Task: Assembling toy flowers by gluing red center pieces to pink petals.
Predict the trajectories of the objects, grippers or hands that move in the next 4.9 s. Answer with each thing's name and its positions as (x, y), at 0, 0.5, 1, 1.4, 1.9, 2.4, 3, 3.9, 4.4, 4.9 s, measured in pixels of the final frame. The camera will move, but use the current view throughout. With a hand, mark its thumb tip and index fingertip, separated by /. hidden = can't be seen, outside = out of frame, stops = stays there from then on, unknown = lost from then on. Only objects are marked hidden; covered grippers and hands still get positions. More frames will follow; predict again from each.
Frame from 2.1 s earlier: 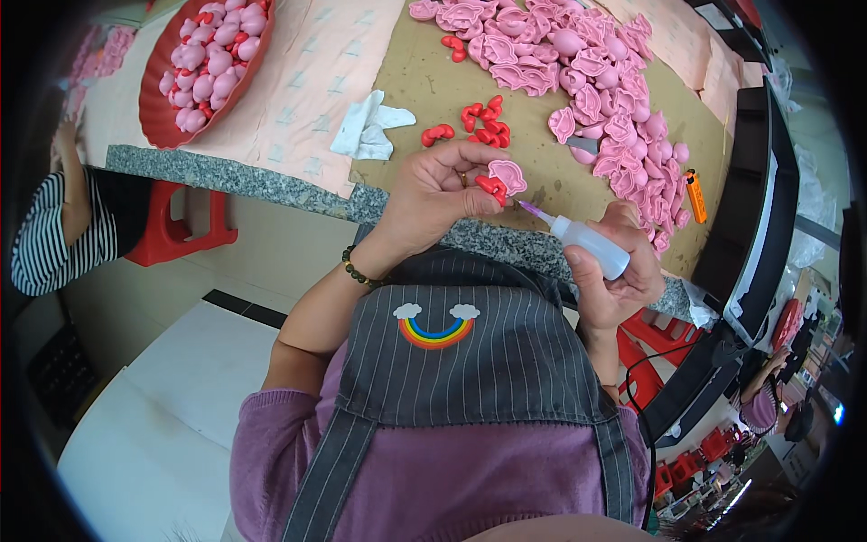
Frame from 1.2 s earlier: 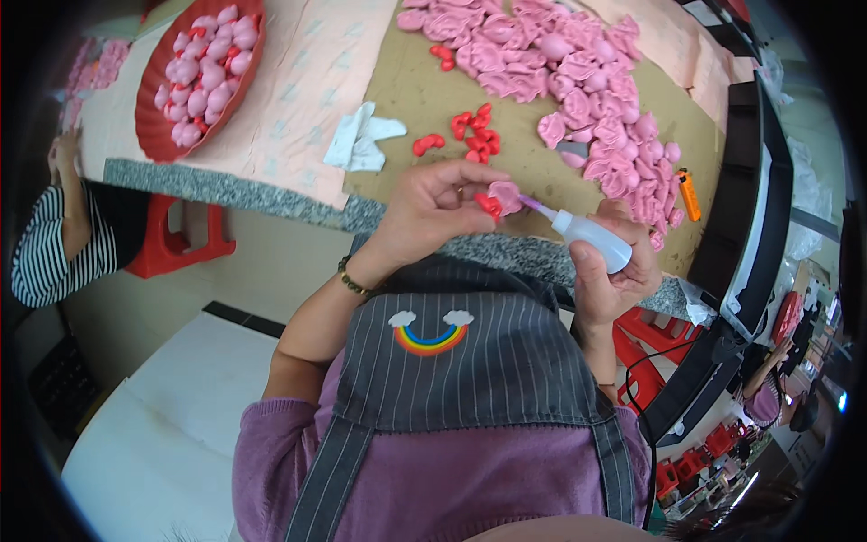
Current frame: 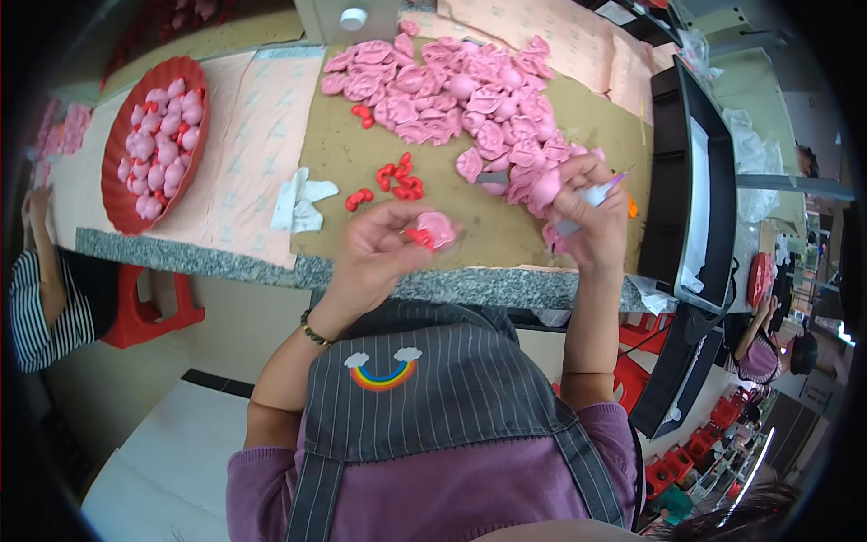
glue bottle with purple nozzle: (585, 205) (510, 248) (523, 255) (514, 261) (514, 263) (513, 264) (494, 272) (480, 283) (475, 279) (472, 257)
pink toy shell with red piece: (431, 230) (446, 230) (441, 229) (448, 237) (454, 236) (457, 241) (458, 251) (441, 271) (436, 263) (428, 238)
pink toy shell: (545, 188) (470, 224) (478, 228) (469, 236) (470, 236) (471, 238) (466, 243) (449, 263) (444, 254) (442, 237)
left hand: (429, 252)/(431, 207) (437, 250)/(446, 208) (436, 247)/(444, 212) (446, 253)/(451, 216) (449, 254)/(457, 217) (453, 259)/(460, 220) (459, 267)/(455, 230) (429, 270)/(437, 250) (425, 259)/(431, 240) (416, 244)/(430, 217)
right hand: (555, 192)/(559, 170) (476, 235)/(473, 210) (479, 246)/(493, 214) (470, 256)/(484, 225) (471, 255)/(486, 228) (470, 253)/(485, 229) (460, 255)/(471, 231) (435, 285)/(452, 238) (430, 273)/(447, 233) (420, 264)/(445, 218)

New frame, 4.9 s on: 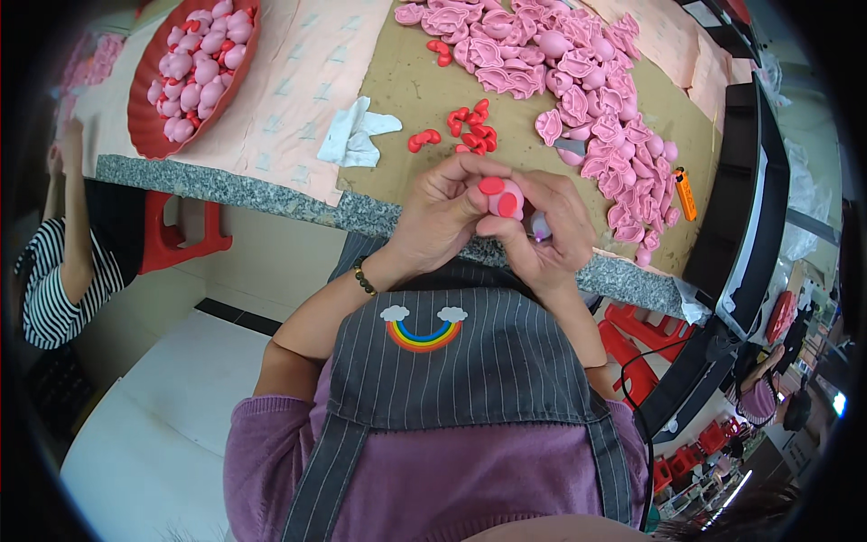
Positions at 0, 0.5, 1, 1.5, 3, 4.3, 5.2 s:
glue bottle with purple nozzle: (540, 226) (533, 250) (533, 254) (534, 256) (558, 230) (562, 221) (536, 220)
pink toy shell with red piece: (496, 196) (498, 214) (500, 216) (500, 218) (509, 199) (506, 195) (478, 175)
pink toy shell: (511, 198) (513, 215) (515, 218) (515, 218) (525, 206) (492, 196) (468, 176)
left hand: (481, 200)/(499, 174) (490, 228)/(503, 197) (491, 232)/(502, 203) (494, 233)/(502, 207) (508, 220)/(521, 184) (500, 211)/(510, 165) (444, 173)/(462, 151)
right hand: (482, 223)/(519, 178) (483, 249)/(532, 233) (485, 247)/(531, 236) (484, 250)/(528, 236) (514, 223)/(540, 198) (526, 209)/(527, 179) (489, 222)/(512, 179)

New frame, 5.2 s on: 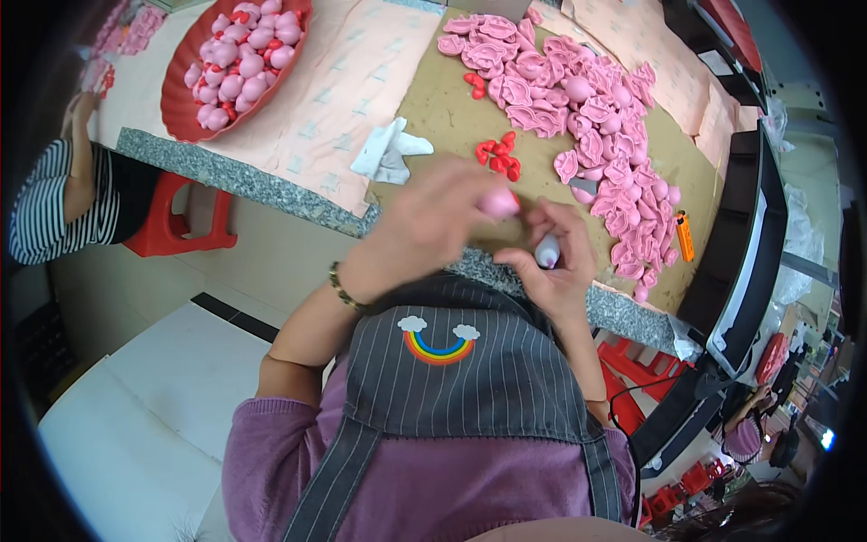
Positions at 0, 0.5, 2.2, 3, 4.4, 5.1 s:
glue bottle with purple nozzle: (547, 251) (545, 213) (576, 244) (562, 243) (572, 238) (603, 251)
small red two-lobed piece: hidden hidden (525, 221) (520, 219) (499, 198) (508, 215)
left hand: (469, 199)/(490, 180) (334, 55)/(322, 5) (508, 208)/(522, 192) (518, 226)/(532, 199) (506, 213)/(515, 190) (513, 225)/(526, 195)
right hand: (503, 248)/(529, 210) (526, 200)/(531, 185) (529, 225)/(540, 204) (536, 224)/(541, 202) (541, 254)/(552, 203) (587, 258)/(605, 236)

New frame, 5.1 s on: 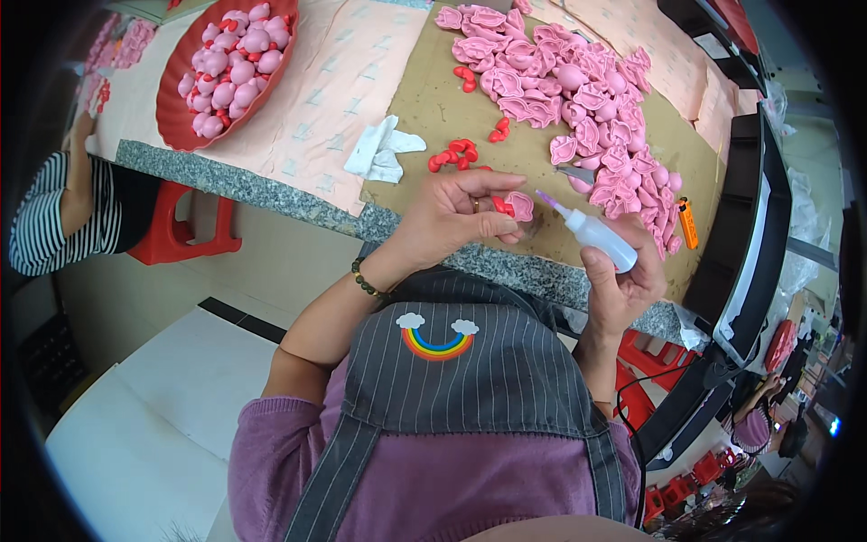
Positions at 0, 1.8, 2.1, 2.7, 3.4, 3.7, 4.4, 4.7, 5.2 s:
glue bottle with purple nozzle: (600, 240) (587, 256) (587, 255) (586, 252) (588, 251) (588, 251) (588, 257) (586, 258) (578, 259)
pink toy shell: (519, 206) (517, 210) (517, 210) (517, 210) (512, 202) (511, 200) (507, 190) stops
right hand: (584, 247)/(602, 224) (557, 257)/(593, 240) unknown

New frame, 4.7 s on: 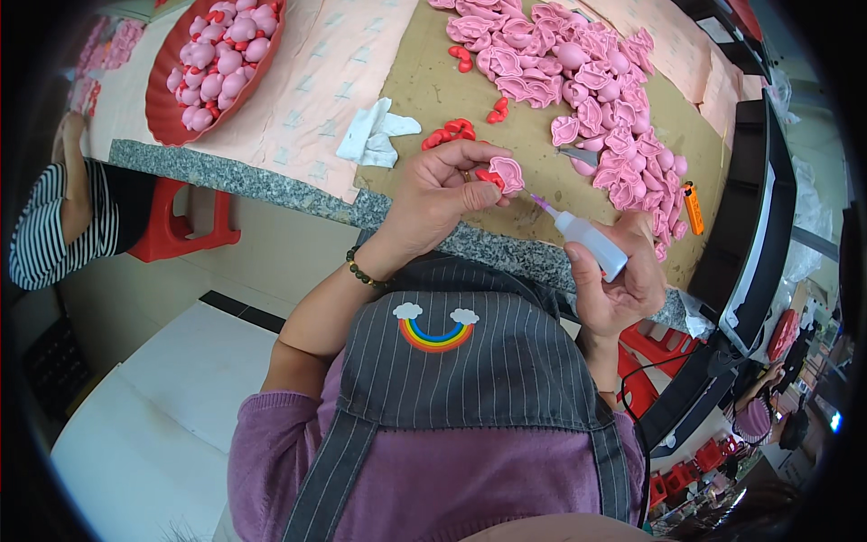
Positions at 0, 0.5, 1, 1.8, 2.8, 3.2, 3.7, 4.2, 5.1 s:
glue bottle with purple nozzle: (591, 244) (583, 245) (592, 242) (593, 250) (590, 247) (599, 250) (589, 248) (627, 217) (687, 111)
small red two-lobed piece: (490, 179) (492, 182) (492, 182) (497, 187) (501, 199) (494, 189) stops
left hand: (494, 189)/(506, 152) (500, 194)/(507, 154) (497, 194)/(507, 156) (499, 198)/(510, 158) (501, 215)/(513, 166) (495, 202)/(509, 160) (490, 190)/(507, 153) (491, 203)/(508, 162) (492, 198)/(505, 161)
right hand: (570, 243)/(596, 229) (557, 248)/(589, 234) (576, 241)/(595, 230) (571, 250)/(599, 234) (572, 248)/(594, 232) (580, 251)/(603, 236) (568, 248)/(593, 233) (596, 215)/(623, 198) (654, 96)/(658, 87)

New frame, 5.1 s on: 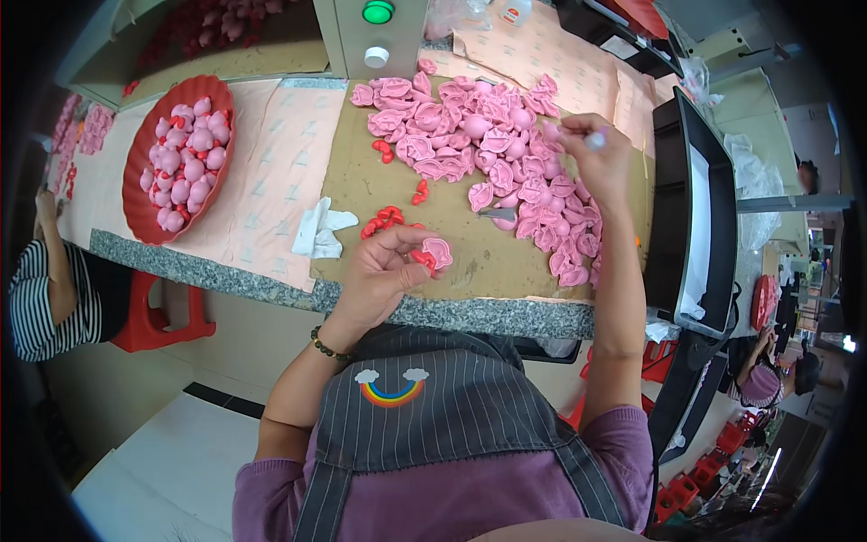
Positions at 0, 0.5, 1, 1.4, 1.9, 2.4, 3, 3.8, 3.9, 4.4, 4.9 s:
glue bottle with purple nozzle: (595, 140) (518, 249) (506, 259) (483, 265) (504, 276) (508, 296) (505, 301) (502, 303) (501, 303) (497, 288) (483, 302)
pink toy shell: (438, 252) (451, 240) (430, 234) (424, 256) (436, 256) (449, 262) (452, 265) (453, 268) (453, 268) (459, 272) (441, 286)
small red two-lobed piece: (424, 260) (436, 248) (420, 243) (413, 262) (422, 259) (441, 268) (445, 270) (447, 273) (447, 273) (463, 273) (449, 285)
pink toy shell: (551, 131) (476, 274) (453, 253) (455, 252) (463, 264) (466, 271) (462, 273) (462, 273) (462, 273) (471, 268) (455, 279)
left hand: (425, 268)/(432, 234) (430, 253)/(449, 222) (419, 249)/(421, 220) (410, 268)/(418, 242) (415, 262)/(433, 240) (443, 277)/(451, 247) (442, 277)/(452, 249) (448, 283)/(456, 254) (447, 284)/(456, 254) (446, 286)/(454, 255) (435, 293)/(441, 263)
right hand: (562, 137)/(564, 126) (487, 251)/(482, 238) (466, 260)/(468, 240) (467, 256)/(473, 243) (461, 282)/(469, 259) (462, 287)/(474, 265) (459, 291)/(472, 266) (460, 289)/(471, 267) (459, 290)/(469, 268) (445, 293)/(465, 253) (435, 301)/(452, 263)

